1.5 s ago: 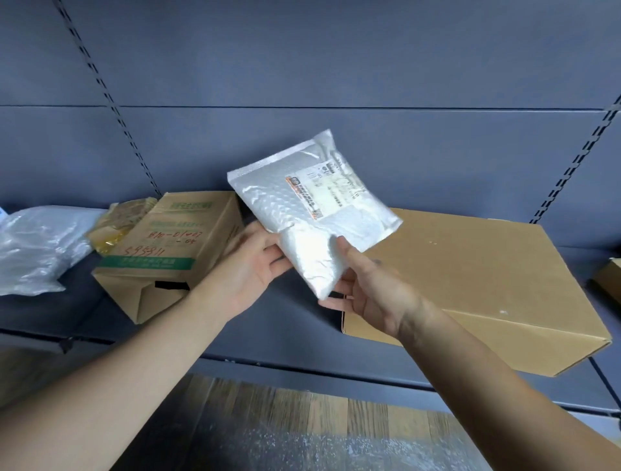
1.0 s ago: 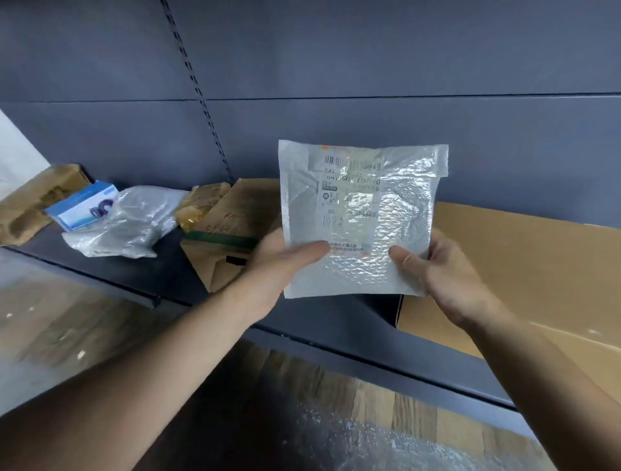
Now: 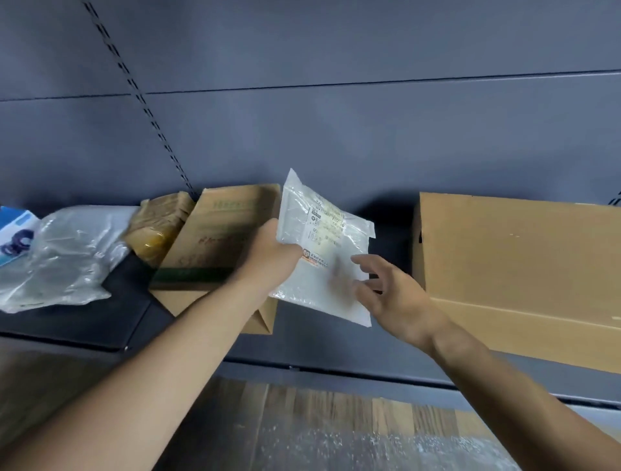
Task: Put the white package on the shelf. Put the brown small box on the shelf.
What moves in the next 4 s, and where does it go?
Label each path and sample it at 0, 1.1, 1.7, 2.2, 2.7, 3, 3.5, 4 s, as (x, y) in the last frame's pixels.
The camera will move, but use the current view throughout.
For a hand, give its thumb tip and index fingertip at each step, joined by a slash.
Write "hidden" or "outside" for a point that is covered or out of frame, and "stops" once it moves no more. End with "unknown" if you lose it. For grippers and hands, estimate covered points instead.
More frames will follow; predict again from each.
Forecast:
white bubble mailer: (323, 253) (349, 303) stops
brown cardboard box with green stripe and red writing: (221, 251) (227, 255) (236, 257) (230, 236) (240, 217) (241, 215) (224, 210) (213, 219)
left hand: (294, 249)/(300, 234) (193, 243)/(182, 242) (222, 268)/(207, 247) (200, 251)/(197, 228) (191, 253)/(189, 217) (186, 226)/(185, 194) (146, 228)/(186, 219) (150, 233)/(169, 207)
right hand: (352, 280)/(349, 253) (259, 245)/(274, 240) (238, 251)/(243, 262) (264, 243)/(256, 235) (264, 242)/(304, 215) (274, 230)/(273, 219) (281, 214)/(258, 212) (245, 233)/(255, 225)

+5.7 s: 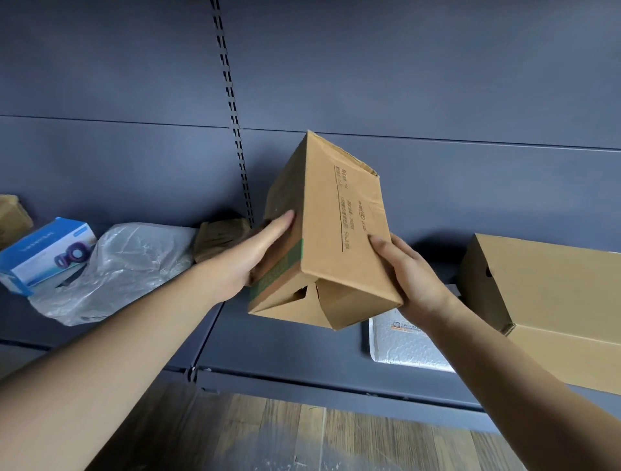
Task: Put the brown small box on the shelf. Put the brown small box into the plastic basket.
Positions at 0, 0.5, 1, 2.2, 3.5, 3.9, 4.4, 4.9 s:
brown cardboard box with green stripe and red writing: (325, 238) (328, 249) (331, 261) (329, 228) (318, 273) stops
small crumpled brown box with yellow tape: (221, 239) (221, 239) (221, 239) (221, 239) (221, 239) (221, 239) (157, 225) (88, 189)

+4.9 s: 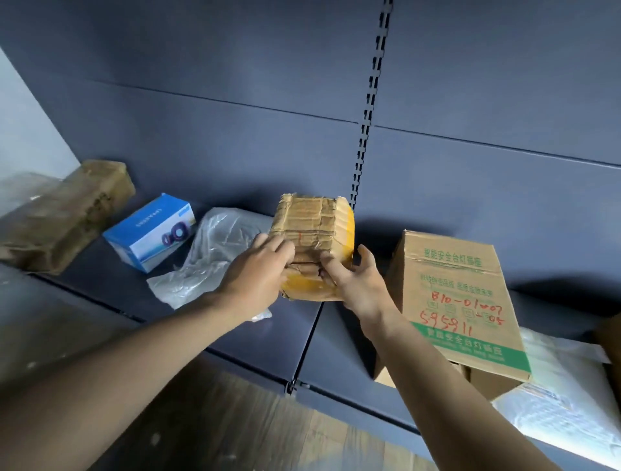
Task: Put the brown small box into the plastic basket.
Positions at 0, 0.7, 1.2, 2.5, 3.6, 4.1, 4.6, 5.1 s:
small crumpled brown box with yellow tape: (312, 247) (290, 267) (281, 280) (281, 336) hidden hidden hidden hidden
left hand: (278, 269)/(286, 260) (320, 260)/(302, 249) (274, 267)/(294, 254) (285, 271)/(282, 297) unknown
right hand: (317, 250)/(352, 243) (291, 297)/(307, 256) (316, 280)/(342, 243) (322, 293)/(358, 270) unknown

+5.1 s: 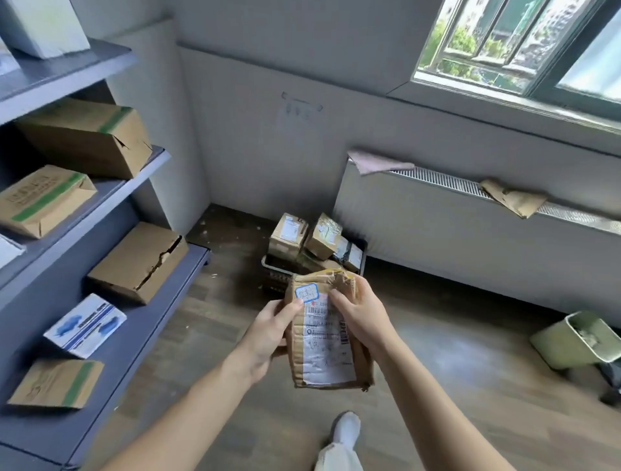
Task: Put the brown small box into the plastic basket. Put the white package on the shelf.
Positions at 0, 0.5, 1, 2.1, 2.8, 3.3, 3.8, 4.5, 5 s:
small crumpled brown box with yellow tape: (328, 330) (345, 242) (305, 206) (299, 205) (299, 155) hidden hidden hidden hidden
left hand: (303, 299)/(304, 303) (325, 230)/(319, 235) (297, 189)/(292, 193) (291, 203)/(290, 206) (224, 136)/(216, 137) outside unknown
right hand: (331, 289)/(336, 273) (336, 219)/(341, 214) (312, 197)/(315, 203) (306, 199)/(308, 199) (237, 118)/(229, 121) (10, 271)/outside unknown

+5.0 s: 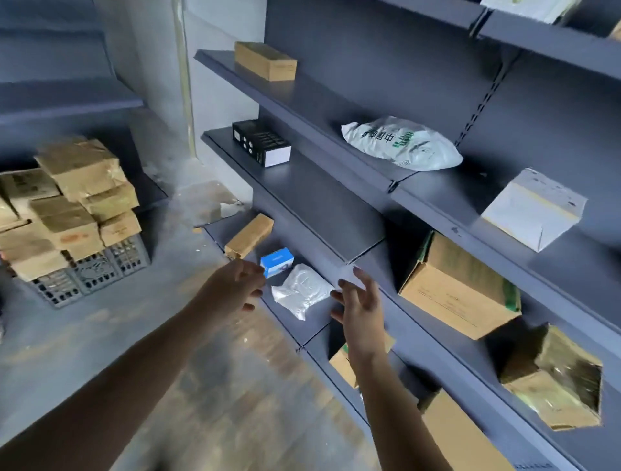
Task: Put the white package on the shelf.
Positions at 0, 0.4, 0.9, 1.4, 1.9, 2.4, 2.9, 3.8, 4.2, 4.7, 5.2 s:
white plastic mailer bag: (302, 290) (302, 290) (302, 290) (302, 290) (302, 290) (297, 293) (299, 286) (291, 263) (288, 267) stops
left hand: (258, 274)/(264, 274) (252, 239)/(256, 239) (275, 251)/(279, 254) (270, 270)/(273, 272) (278, 280)/(276, 281) (292, 280)/(285, 284) (285, 284)/(287, 277) (294, 270)/(297, 268) (290, 262)/(292, 265) (290, 263)/(292, 268) (290, 272)/(292, 271)
right hand: (346, 286)/(349, 269) (301, 252)/(310, 248) (300, 266)/(306, 260) (292, 283)/(298, 277) (296, 293)/(302, 290) (304, 292)/(302, 302) (292, 291)/(307, 290) (292, 274)/(291, 268) (302, 279)/(306, 274) (304, 277)/(300, 279) (289, 280)/(297, 281)

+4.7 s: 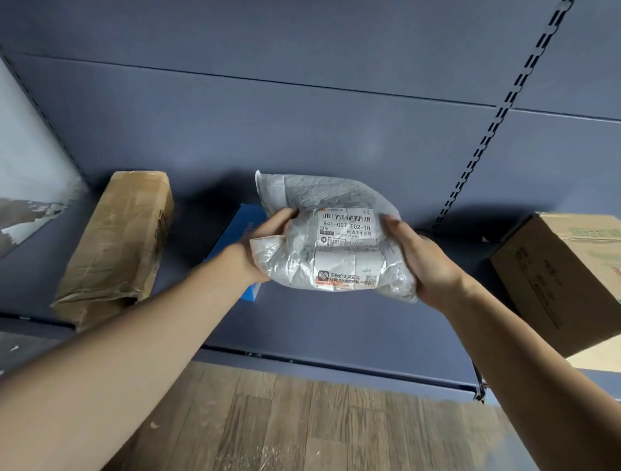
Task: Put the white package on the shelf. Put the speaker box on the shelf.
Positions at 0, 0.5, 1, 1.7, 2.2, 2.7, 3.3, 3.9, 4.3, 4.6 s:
white plastic mailer bag: (335, 238) (342, 216) (353, 216) (354, 280) stops
blue and white speaker box: (238, 243) (238, 243) (238, 243) (238, 243) (261, 232) (286, 233) (326, 208) (340, 180) (320, 182) (332, 188)
left hand: (307, 211)/(319, 221) (318, 238)/(319, 231) (326, 240)/(321, 229) (285, 248)/(277, 229) (255, 239)/(241, 208) (253, 226)/(270, 219) (289, 205)/(280, 186) (330, 166)/(320, 177) (349, 184)/(297, 164) (310, 190)/(301, 170)
right hand: (383, 217)/(360, 236) (371, 248)/(375, 239) (373, 260)/(384, 237) (372, 263)/(374, 235) (328, 257)/(331, 231) (319, 231)/(334, 213) (339, 217)/(350, 205) (354, 198)/(368, 181) (349, 217)/(330, 188) (361, 215)/(373, 192)

